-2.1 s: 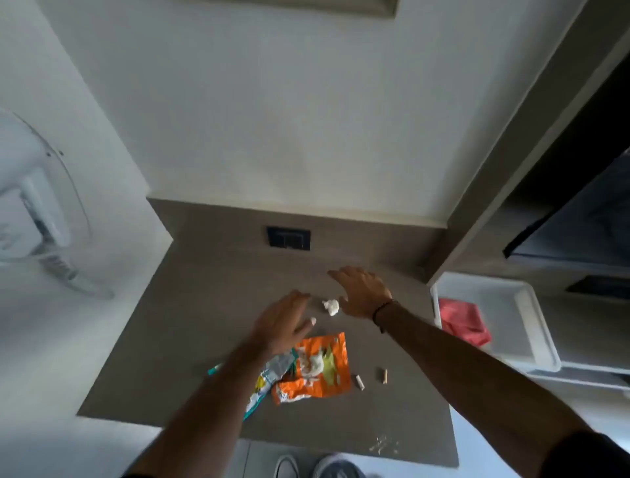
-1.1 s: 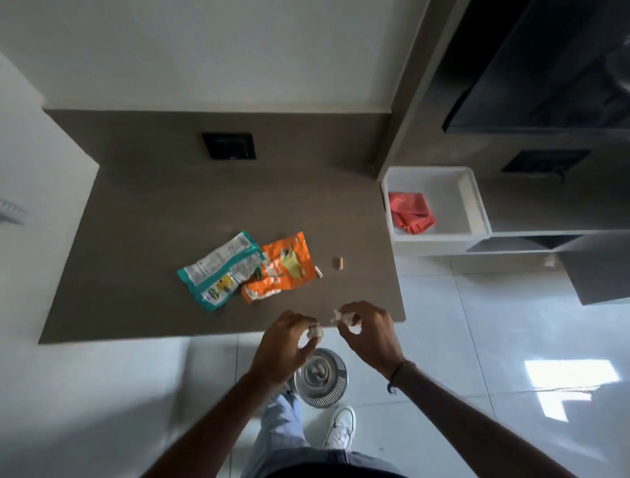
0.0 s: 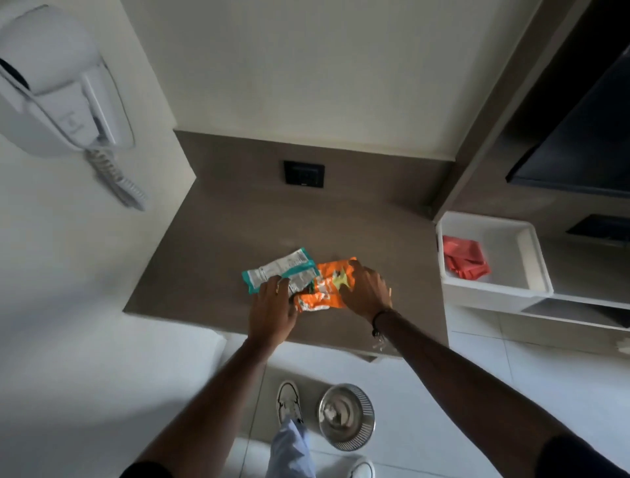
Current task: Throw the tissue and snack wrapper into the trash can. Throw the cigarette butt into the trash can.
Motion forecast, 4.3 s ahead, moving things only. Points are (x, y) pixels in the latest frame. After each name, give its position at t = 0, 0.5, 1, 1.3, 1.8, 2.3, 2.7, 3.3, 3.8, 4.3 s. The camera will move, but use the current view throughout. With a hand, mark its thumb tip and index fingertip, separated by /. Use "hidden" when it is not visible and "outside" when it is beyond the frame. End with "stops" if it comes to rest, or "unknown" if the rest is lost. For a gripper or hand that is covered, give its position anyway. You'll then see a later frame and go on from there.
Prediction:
teal snack wrapper: (282, 273) (288, 258) (308, 273) (347, 298) (366, 411) (354, 419) (340, 414) stops
orange snack wrapper: (330, 284) (322, 270) (311, 248) (341, 268) (351, 385) (354, 394) (360, 424) stops
left hand: (296, 302)/(287, 282) (283, 269)/(282, 251) (302, 293)/(305, 267) (305, 317)/(288, 284) (323, 323)/(312, 297) (322, 324)/(310, 298) (324, 323)/(311, 298) (360, 303)/(368, 299) (354, 370)/(359, 365) (396, 296)/(401, 298)
right hand: (345, 285)/(351, 262) (335, 255)/(346, 243) (331, 266)/(331, 257) (387, 286)/(377, 278) (404, 397)/(388, 387) (379, 408)/(374, 403) (382, 398)/(376, 395) (391, 294)/(386, 294) (377, 374)/(375, 366) (446, 320)/(442, 315)

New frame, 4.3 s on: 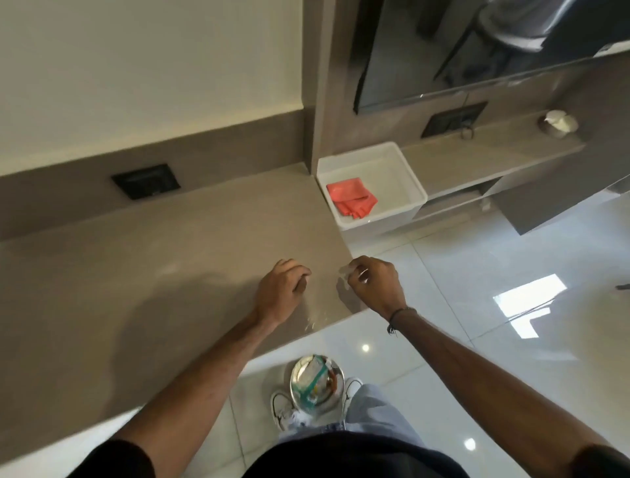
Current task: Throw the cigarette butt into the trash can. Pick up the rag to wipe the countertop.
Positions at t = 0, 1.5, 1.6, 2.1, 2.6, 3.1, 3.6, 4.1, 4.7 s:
red rag: (351, 198) (321, 263) (318, 267) (318, 261) (318, 261) (318, 261) (318, 261) (315, 259) (300, 349)
round metal trash can: (316, 383) (316, 383) (316, 383) (316, 383) (316, 384) (316, 395) (303, 402) (286, 390) (290, 389)
left hand: (303, 277)/(308, 275) (305, 252)/(306, 242) (301, 260)/(298, 251) (320, 360)/(327, 358) (298, 397)/(291, 394) (291, 415)/(287, 411) (268, 433)/(264, 427) (259, 411)/(250, 416) (260, 419)/(256, 419)
right hand: (355, 275)/(350, 272) (328, 243)/(332, 235) (327, 249)/(336, 240) (361, 336)/(366, 331) (334, 382)/(343, 381) (345, 399)/(346, 402) (332, 361)/(339, 340) (310, 284)/(303, 258) (308, 356)/(300, 359)

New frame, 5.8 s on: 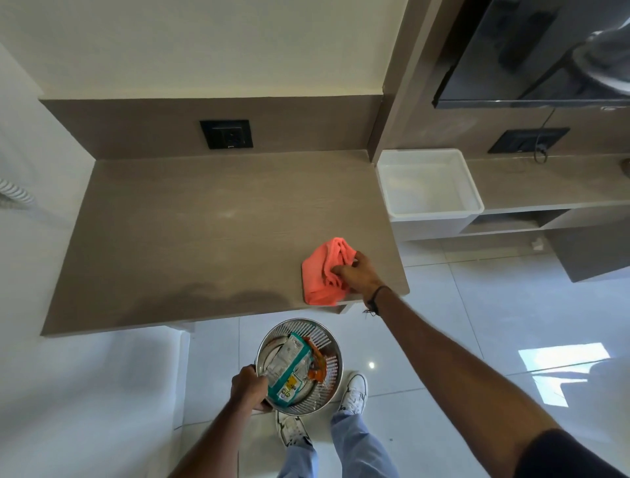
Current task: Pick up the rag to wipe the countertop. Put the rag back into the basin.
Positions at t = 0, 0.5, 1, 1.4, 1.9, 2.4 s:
red rag: (327, 271) (338, 276) (338, 276) (338, 276) (332, 270) (356, 241)
round metal trash can: (298, 366) (313, 366) (315, 372) stops
left hand: (266, 383)/(263, 379) (278, 377)/(279, 372) (304, 380)/(285, 374) (302, 380)/(297, 365) (296, 292)/(298, 289) (350, 233)/(347, 218)
right hand: (335, 271)/(335, 261) (343, 362)/(345, 356) (335, 369)/(334, 363) (334, 370)/(331, 370) (352, 287)/(358, 284) (374, 229)/(379, 219)

